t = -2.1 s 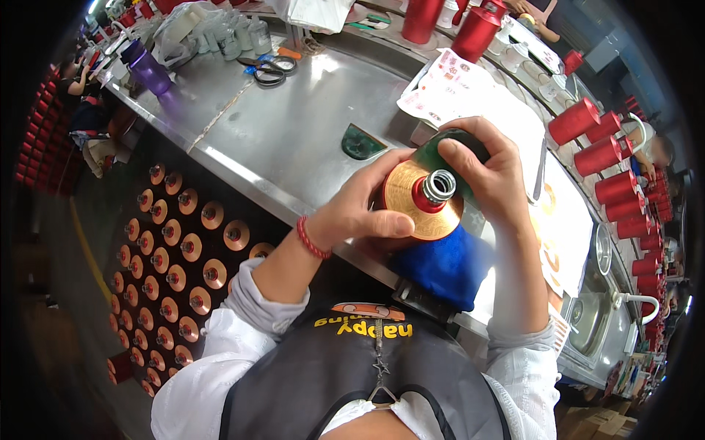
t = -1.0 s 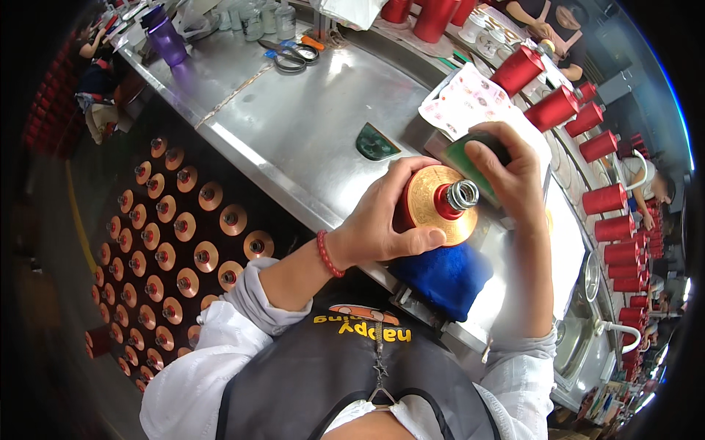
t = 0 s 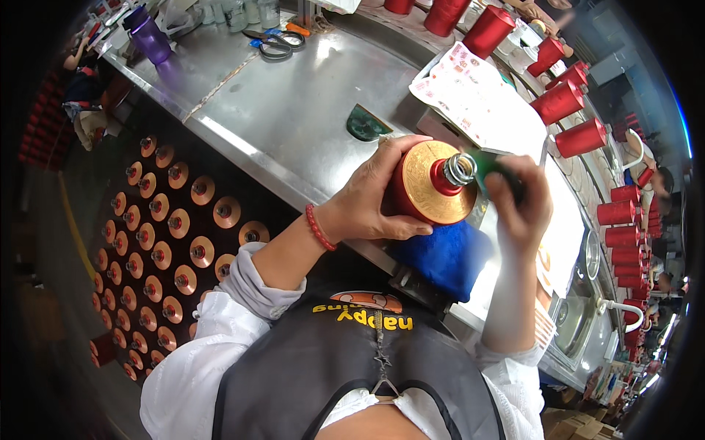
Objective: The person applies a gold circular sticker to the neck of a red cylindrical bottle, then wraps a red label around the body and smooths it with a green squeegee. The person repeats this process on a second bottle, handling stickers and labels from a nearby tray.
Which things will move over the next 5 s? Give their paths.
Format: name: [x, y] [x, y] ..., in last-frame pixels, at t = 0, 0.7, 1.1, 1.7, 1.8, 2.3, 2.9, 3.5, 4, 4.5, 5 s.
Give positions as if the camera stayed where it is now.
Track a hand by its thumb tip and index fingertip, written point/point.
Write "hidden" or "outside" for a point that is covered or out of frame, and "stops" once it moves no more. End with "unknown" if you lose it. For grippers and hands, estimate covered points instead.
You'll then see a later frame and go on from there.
red cylindrical bottle: [432, 184] [436, 162] [432, 174] [428, 183] [426, 170] [456, 188] [463, 195] [469, 187] [469, 188] [469, 190] [463, 194]
green squeegee: [493, 174] [441, 214] [490, 157] [402, 131] [403, 88] [522, 222] hidden hidden hidden hidden [599, 190]
clear label with gold lettering: hidden hidden hidden hidden hidden hidden hidden hidden hidden [539, 134] [546, 209]
left hand: [428, 237]/[425, 140] [453, 204]/[409, 131] [443, 217]/[410, 135] [433, 226]/[409, 133] [429, 222]/[406, 125] [489, 148]/[475, 128] [489, 156]/[468, 140] [473, 161]/[459, 139] [469, 166]/[457, 142] [461, 216]/[453, 148] [428, 247]/[453, 184]
right hand: [481, 173]/[496, 155] [440, 217]/[446, 200] [480, 145]/[477, 139] [390, 122]/[383, 107] [398, 104]/[396, 91] [528, 209]/[524, 194] [540, 206]/[534, 191] [520, 161]/[504, 148] [520, 130]/[529, 142] [549, 124]/[553, 124] [589, 195]/[585, 190]

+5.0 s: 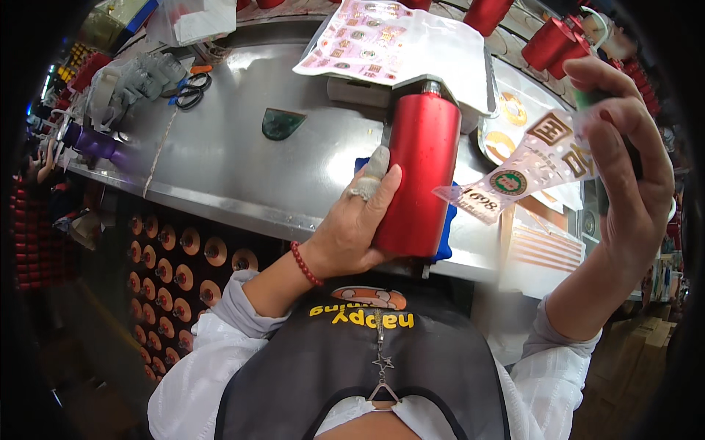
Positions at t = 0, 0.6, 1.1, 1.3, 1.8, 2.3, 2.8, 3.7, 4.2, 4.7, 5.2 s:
green squeegee: [600, 115] hidden hidden hidden hidden hidden hidden hidden [459, 95] [463, 131] [459, 166]
green squeegee: [282, 123] [282, 123] [282, 123] [282, 123] [282, 123] [282, 123] [282, 123] [282, 123] [282, 123] [285, 121] [387, 127]
clear label with gold lettering: [523, 170] [424, 184] [428, 186] [427, 185] [425, 186] [431, 185] [432, 188] stops
left hand: [401, 246]/[397, 167] [404, 241]/[403, 162] [429, 212]/[429, 146] [435, 188]/[433, 122] [434, 189]/[430, 121] [421, 186]/[430, 124] [417, 244]/[437, 152] [409, 256]/[431, 148] [396, 232]/[387, 131] [282, 127]/[277, 108] [371, 104]/[383, 109]
right hand: [586, 129]/[578, 120] [445, 119]/[455, 114] [432, 182]/[446, 134] [436, 173]/[447, 124] [434, 177]/[443, 126] [450, 180]/[457, 129] [432, 231]/[448, 160] [429, 250]/[456, 165] [456, 105]/[462, 89] [450, 150]/[450, 130] [463, 152]/[466, 144]

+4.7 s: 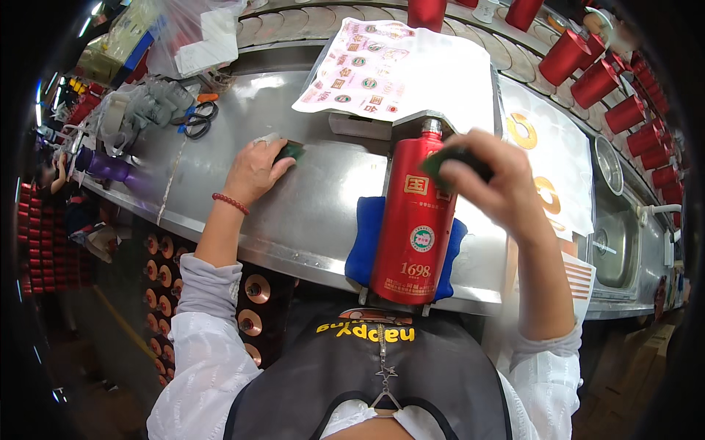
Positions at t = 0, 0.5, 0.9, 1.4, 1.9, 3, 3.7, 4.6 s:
green squeegee: [453, 166] [453, 198] [450, 242] [456, 271] [471, 249] hidden [528, 269] hidden
green squeegee: [289, 152] [379, 164] [407, 236] [366, 261] [382, 228] [328, 198] [320, 217] [320, 217]
thin gold strip: hidden hidden hidden hidden hidden hidden [490, 269] [410, 287]
left hand: [286, 158]/[280, 138] [364, 141]/[378, 144] [401, 224]/[401, 189] [383, 257]/[387, 225] [378, 244]/[383, 217] [325, 191]/[324, 182] [401, 304]/[406, 250] [381, 284]/[374, 282]
right hand: [440, 186]/[439, 166] [457, 185]/[460, 175] [467, 227]/[469, 204] [461, 258]/[462, 243] [462, 248]/[471, 235] [552, 252]/[552, 242] [500, 288]/[505, 286] [431, 292]/[444, 291]

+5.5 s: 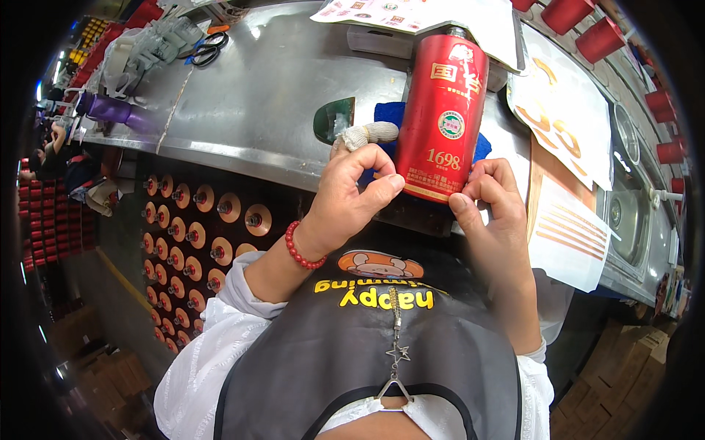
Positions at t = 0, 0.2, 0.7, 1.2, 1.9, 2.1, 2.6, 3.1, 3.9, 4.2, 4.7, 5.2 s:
clear label with gold lettering: [452, 115] [452, 115] [452, 115] [452, 115] [452, 115] [452, 115] [452, 115] [452, 115] [436, 112] [435, 113] [436, 113] [417, 113]
thin gold strip: [427, 192] [427, 192] [429, 193] [430, 194] [432, 191] [432, 191] [435, 190] [434, 189] [430, 196] [448, 201] [443, 200] [442, 199]
left hand: [398, 184]/[386, 185] [398, 183]/[386, 186] [399, 182]/[388, 186] [400, 181]/[389, 184] [396, 178]/[389, 187] [395, 180]/[388, 188] [393, 178]/[387, 176] [382, 210]/[391, 172] [420, 198]/[433, 174] [408, 218]/[425, 225] [426, 200]/[438, 161] [400, 211]/[412, 206]
right hand: [450, 198]/[465, 200] [449, 199]/[464, 201] [450, 198]/[466, 202] [452, 201]/[471, 211] [453, 200]/[472, 204] [455, 200]/[474, 205] [457, 200]/[476, 205] [458, 200]/[477, 206] [459, 208]/[470, 209] [473, 208]/[482, 210] [473, 209]/[483, 211] [477, 210]/[487, 213]

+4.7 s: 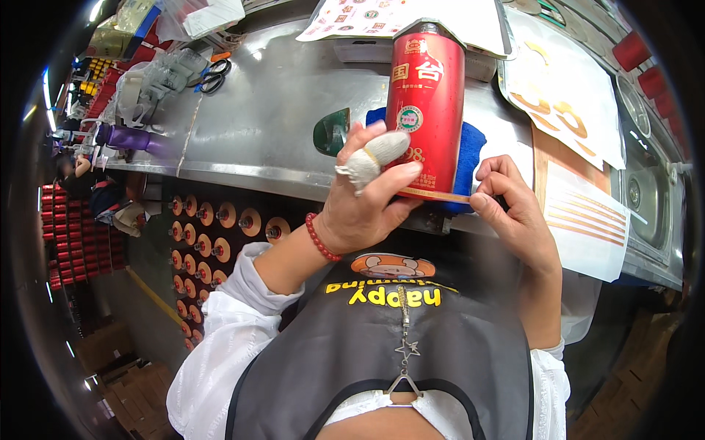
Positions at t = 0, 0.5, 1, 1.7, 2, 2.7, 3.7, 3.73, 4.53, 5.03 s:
clear label with gold lettering: [411, 111] [393, 114] [394, 109] hidden hidden hidden hidden hidden hidden hidden
thin gold strip: [436, 196] [436, 195] [451, 199] [444, 196] [453, 196] [449, 195] [419, 191] [419, 191] [434, 195] [430, 194]
left hand: [421, 197]/[418, 156] [396, 210]/[402, 204] [412, 212]/[427, 210] [404, 205]/[421, 213] [404, 207]/[420, 215] [412, 209]/[429, 210] [407, 196]/[388, 141] [406, 194]/[384, 135] [424, 191]/[402, 104] [425, 186]/[399, 101]
right hand: [469, 201]/[481, 204] [473, 203]/[486, 205] [475, 203]/[489, 211] [472, 203]/[485, 209] [469, 203]/[482, 207] [462, 200]/[474, 205] [460, 207]/[466, 196] [459, 208]/[464, 195] [452, 220]/[449, 196] [452, 220]/[450, 195]

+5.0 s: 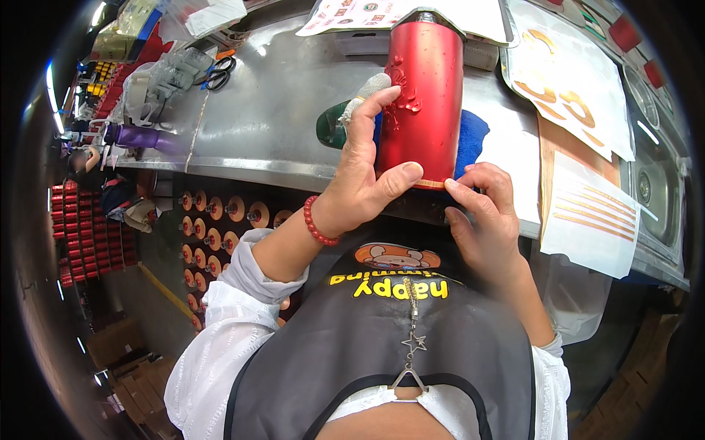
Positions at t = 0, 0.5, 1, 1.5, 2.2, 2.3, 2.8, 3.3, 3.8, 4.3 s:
green squeegee: hidden hidden hidden hidden [465, 199] [494, 195] [489, 192] [454, 186] [459, 193] [460, 199]
thin gold strip: [430, 184] [434, 184] [429, 184] [432, 185] [445, 185] [443, 185] [436, 183] [412, 180] [416, 180] [408, 181]
left hand: [423, 175]/[396, 90] [425, 180]/[401, 86] [407, 180]/[383, 115] [418, 174]/[389, 108] [414, 199]/[434, 198] [428, 200]/[449, 199] [388, 193]/[409, 184] [419, 186]/[426, 126] [424, 189]/[413, 128] [410, 178]/[385, 121]
right hand: [455, 210]/[450, 184] [454, 210]/[450, 184] [453, 211]/[449, 184] [452, 211]/[449, 184] [459, 208]/[460, 173] [475, 197]/[485, 157] [495, 178]/[492, 158] [456, 167]/[458, 151] [459, 173]/[462, 159] [458, 183]/[460, 168]

